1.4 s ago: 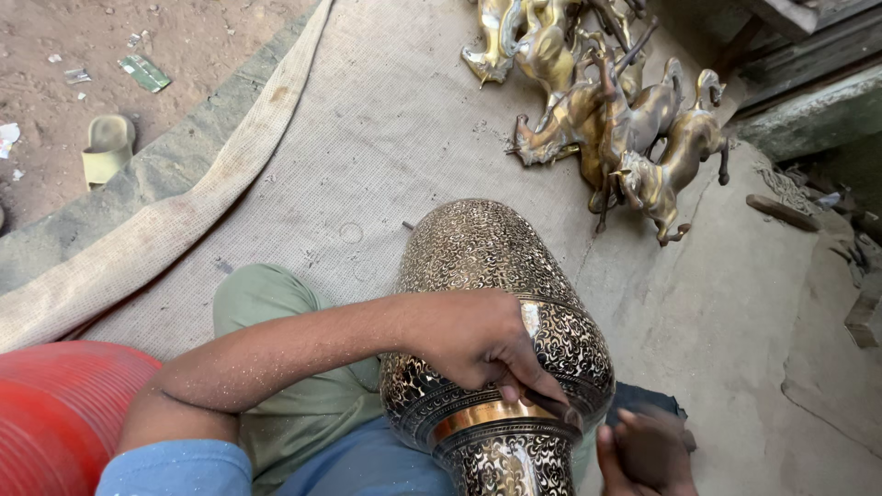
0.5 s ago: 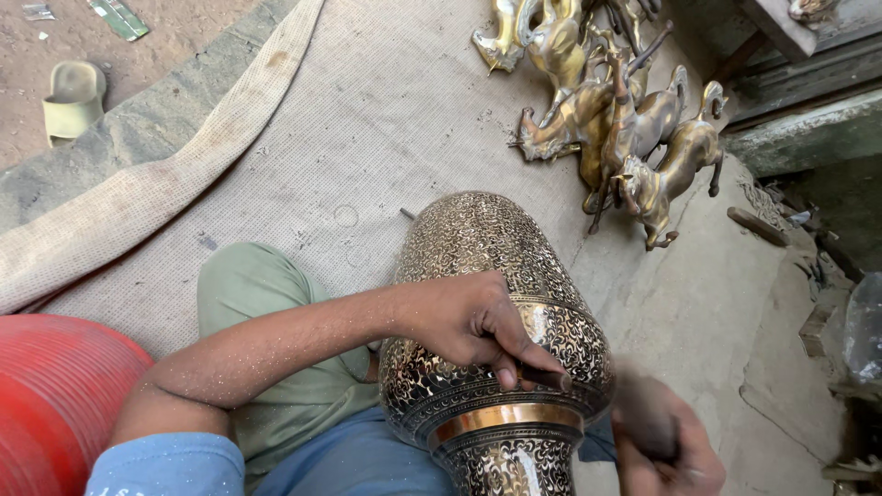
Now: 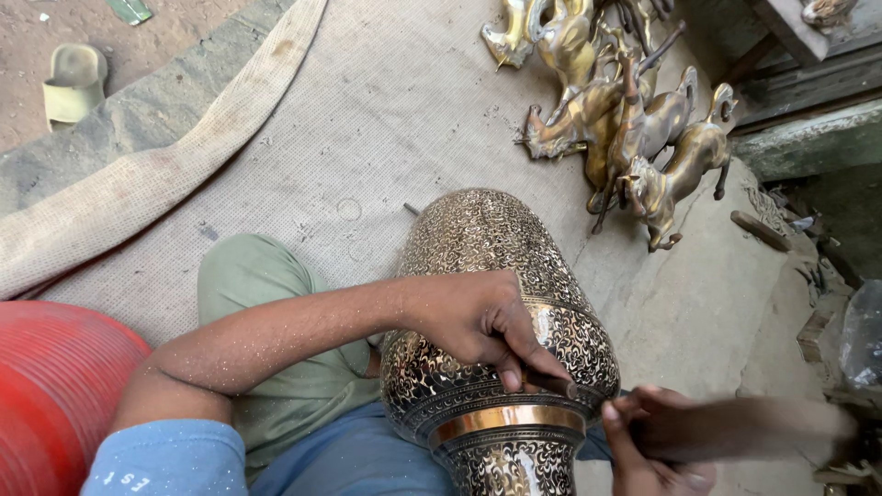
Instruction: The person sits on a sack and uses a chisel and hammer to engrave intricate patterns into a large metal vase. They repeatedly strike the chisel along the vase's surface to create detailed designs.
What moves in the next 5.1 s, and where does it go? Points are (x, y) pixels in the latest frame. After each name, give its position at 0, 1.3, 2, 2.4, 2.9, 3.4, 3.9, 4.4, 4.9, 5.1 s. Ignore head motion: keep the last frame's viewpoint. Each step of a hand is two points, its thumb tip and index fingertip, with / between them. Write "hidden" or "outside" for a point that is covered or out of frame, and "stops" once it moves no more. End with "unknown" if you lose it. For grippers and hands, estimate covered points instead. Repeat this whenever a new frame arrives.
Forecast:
small metal chisel: (547, 382) (545, 380) (549, 410) (491, 244) (369, 273) (424, 216) (551, 307) (557, 340) (553, 344) (552, 347)
wooden mallet stick: (730, 430) (617, 413) (646, 459) (658, 420) (590, 379) (540, 408) (590, 420) (579, 359) (636, 367) (631, 368)
left hand: (515, 392)/(567, 377) (513, 385)/(565, 377) (510, 398)/(569, 411) (494, 276)/(495, 257) (389, 254)/(384, 232) (439, 214)/(442, 188) (524, 327)/(563, 304) (531, 348)/(575, 341) stops
right hand: (616, 415)/(644, 393) (626, 417)/(636, 392) (609, 451)/(625, 409) (598, 429)/(630, 391) (577, 383)/(562, 390) (518, 421)/(494, 411) (575, 423)/(563, 404) (588, 410)/(616, 374) (597, 394)/(620, 367) (595, 398)/(620, 369)

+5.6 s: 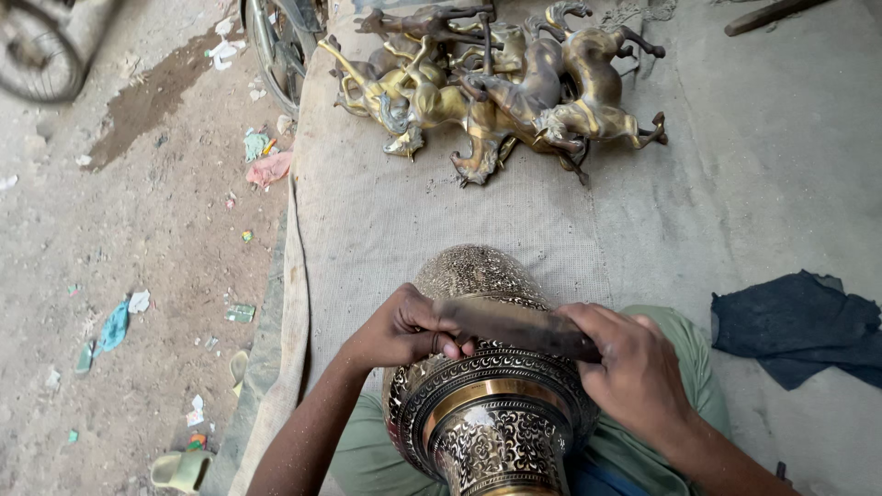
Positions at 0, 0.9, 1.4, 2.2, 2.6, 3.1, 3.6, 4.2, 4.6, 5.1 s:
small metal chisel: (460, 338) (466, 330) (470, 311) (480, 329) (494, 364) (497, 359) (498, 357) (503, 355) stops
wooden mallet stick: (521, 327) (564, 304) (611, 249) (616, 322) (615, 348) (708, 354) (648, 371) (654, 358) (651, 363) (740, 342)
left hand: (459, 349)/(469, 343) (454, 342)/(470, 324) (465, 336)/(478, 315) (466, 352)/(492, 323) (462, 374)/(503, 355) (466, 374)/(510, 352) (470, 371)/(516, 350) (473, 366)/(521, 350) (476, 363)/(524, 346) (478, 360)/(524, 341)
right hand: (578, 352)/(563, 313) (583, 340)/(582, 315) (584, 310)/(590, 270) (599, 361)/(619, 332) (660, 392)/(655, 348) (636, 360)/(652, 336) (655, 352)/(682, 331) (651, 348)/(671, 325) (648, 349)/(671, 333) (641, 347)/(664, 328)

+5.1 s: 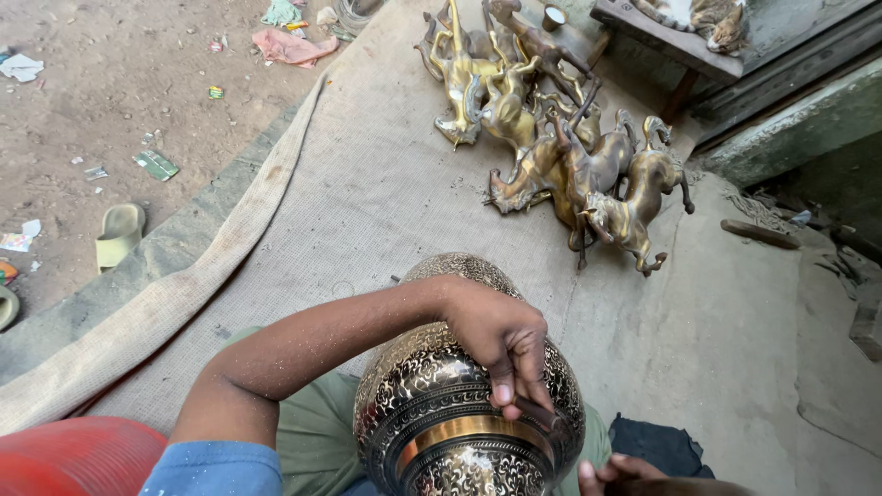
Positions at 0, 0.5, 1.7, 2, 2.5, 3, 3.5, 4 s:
small metal chisel: (535, 412) (543, 407) (529, 393) stops
wooden mallet stick: (675, 489) (702, 487) (699, 455) (623, 438) (717, 457) (606, 437) (695, 461) (599, 436)
left hand: (502, 405)/(551, 411) (508, 413)/(562, 411) (494, 403)/(547, 390) (493, 403)/(549, 392) stops
right hand: (588, 447)/(618, 444) (603, 449)/(632, 441) (604, 444)/(629, 424) (595, 441)/(612, 428) (604, 430)/(624, 414) (593, 439)/(625, 422) (599, 444)/(638, 423) (593, 446)/(616, 428)

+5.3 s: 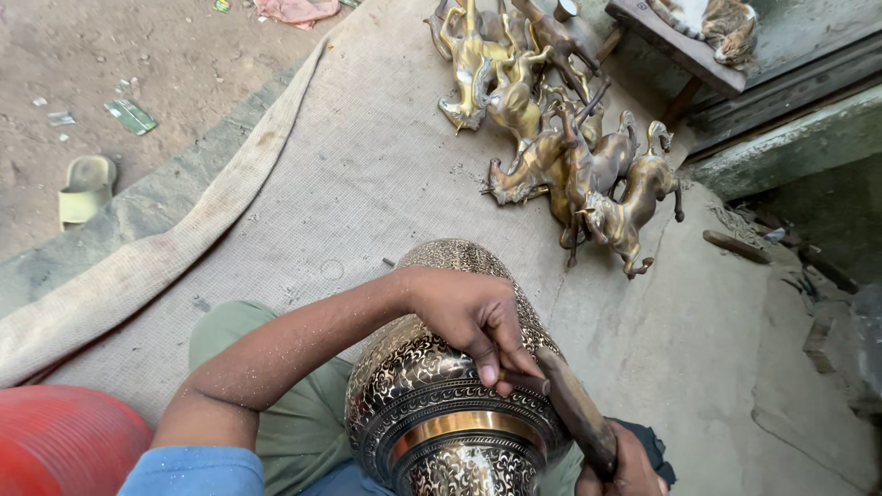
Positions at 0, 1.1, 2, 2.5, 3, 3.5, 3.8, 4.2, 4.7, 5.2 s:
engraved black and brass vase: (460, 375) (460, 375) (460, 375) (460, 375) (460, 375) (460, 375) (460, 375) (462, 375) (471, 384) (480, 397)
small metal chisel: (526, 382) (528, 377) (529, 377) (530, 377) (532, 390) (539, 308) (427, 235) (353, 303) (376, 273) (560, 383)
wooden mallet stick: (577, 411) (677, 424) (605, 419) (710, 457) (598, 425) (685, 456) (609, 422) (561, 401) (538, 426) (584, 423)
left hand: (486, 385)/(537, 379) (492, 383)/(545, 373) (491, 381)/(544, 381) (494, 381)/(547, 383) (493, 394)/(548, 394) (524, 331)/(556, 307) (436, 257)/(439, 219) (376, 294)/(368, 264) (389, 268)/(388, 241) (542, 395)/(562, 391)
right hand: (587, 452)/(605, 425) (598, 427)/(615, 405) (601, 429)/(633, 404) (608, 430)/(637, 407) (607, 436)/(635, 417) (614, 448)/(639, 441) (575, 439)/(573, 424) (532, 426)/(526, 422) (511, 463)/(489, 429) (527, 448)/(559, 431)

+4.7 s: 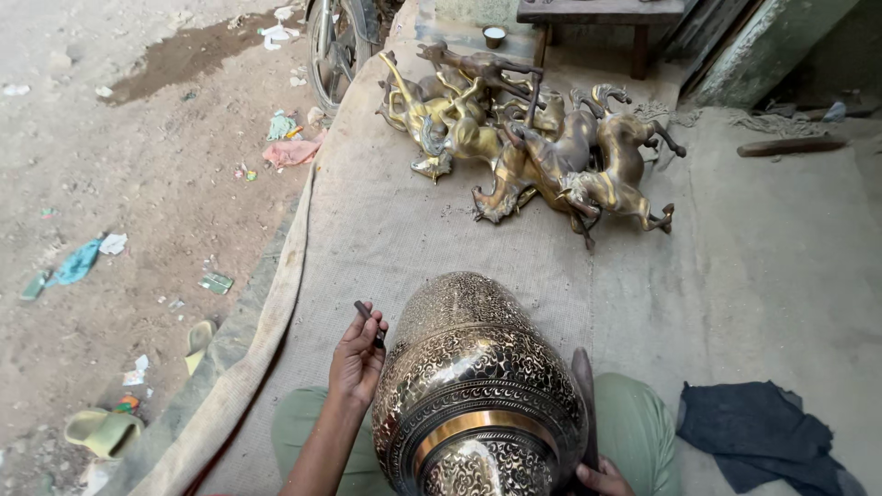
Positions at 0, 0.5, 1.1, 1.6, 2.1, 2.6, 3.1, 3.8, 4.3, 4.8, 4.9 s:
small metal chisel: (369, 321) (526, 351) (535, 376) (536, 376) (534, 378) (532, 380) (533, 379) (533, 377) (534, 375) (518, 346) (518, 342)
wooden mallet stick: (584, 409) (640, 391) (643, 397) (586, 402) (645, 418) (585, 419) (646, 424) (579, 407) (671, 412) (616, 341) (674, 343)
left hand: (375, 312)/(373, 292) (513, 368)/(531, 357) (508, 391)/(538, 377) (511, 389)/(543, 379) (512, 390)/(545, 378) (511, 392)/(543, 384) (510, 390)/(538, 383) (510, 388)/(536, 379) (509, 387)/(544, 368) (512, 364)/(525, 350) (511, 361)/(525, 349)
right hand: (563, 454)/(541, 429) (588, 437)/(619, 409) (595, 427)/(619, 392) (592, 433)/(607, 402) (597, 438)/(616, 412) (591, 445)/(609, 416) (597, 437)/(614, 421) (588, 434)/(599, 408) (593, 419)/(605, 404) (607, 378)/(623, 352) (603, 368)/(618, 345)

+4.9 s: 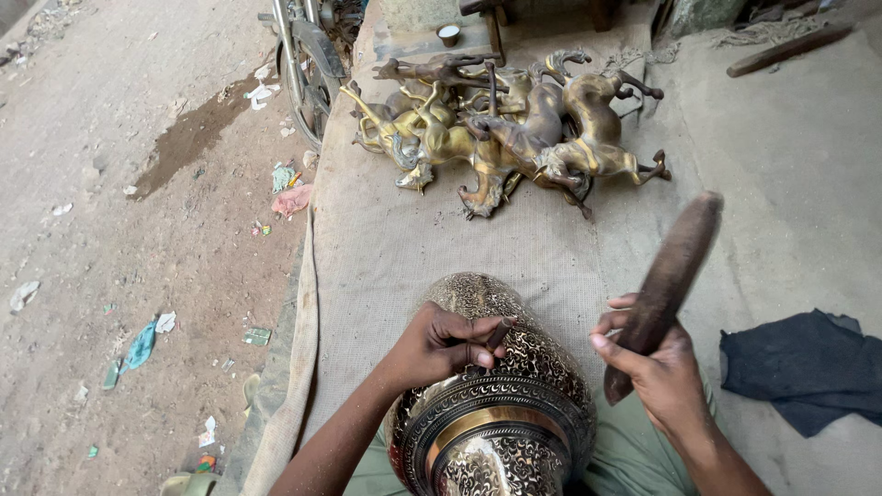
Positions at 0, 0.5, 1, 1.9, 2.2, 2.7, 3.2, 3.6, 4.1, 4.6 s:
small metal chisel: (498, 333) (492, 344) (489, 348) (488, 349) (487, 348) (487, 345) (486, 329) (489, 338) (507, 388) (506, 402)
wooden mallet stick: (663, 296) (548, 335) (582, 318) (563, 341) (553, 331) (580, 310) (624, 268) (568, 307) (612, 390) (601, 435)
left hand: (494, 355)/(505, 339) (487, 363)/(502, 338) (480, 365)/(492, 354) (477, 365)/(492, 350) (478, 363)/(493, 350) (478, 362)/(490, 351) (484, 355)/(492, 334) (487, 358)/(494, 346) (482, 395)/(515, 380) (482, 407)/(520, 398)
right hand: (596, 339)/(606, 312) (585, 356)/(578, 318) (577, 365)/(577, 324) (586, 367)/(575, 340) (585, 365)/(581, 340) (593, 366)/(581, 333) (574, 320)/(578, 287) (576, 349)/(571, 319) (622, 433)/(632, 387) (619, 446)/(624, 414)

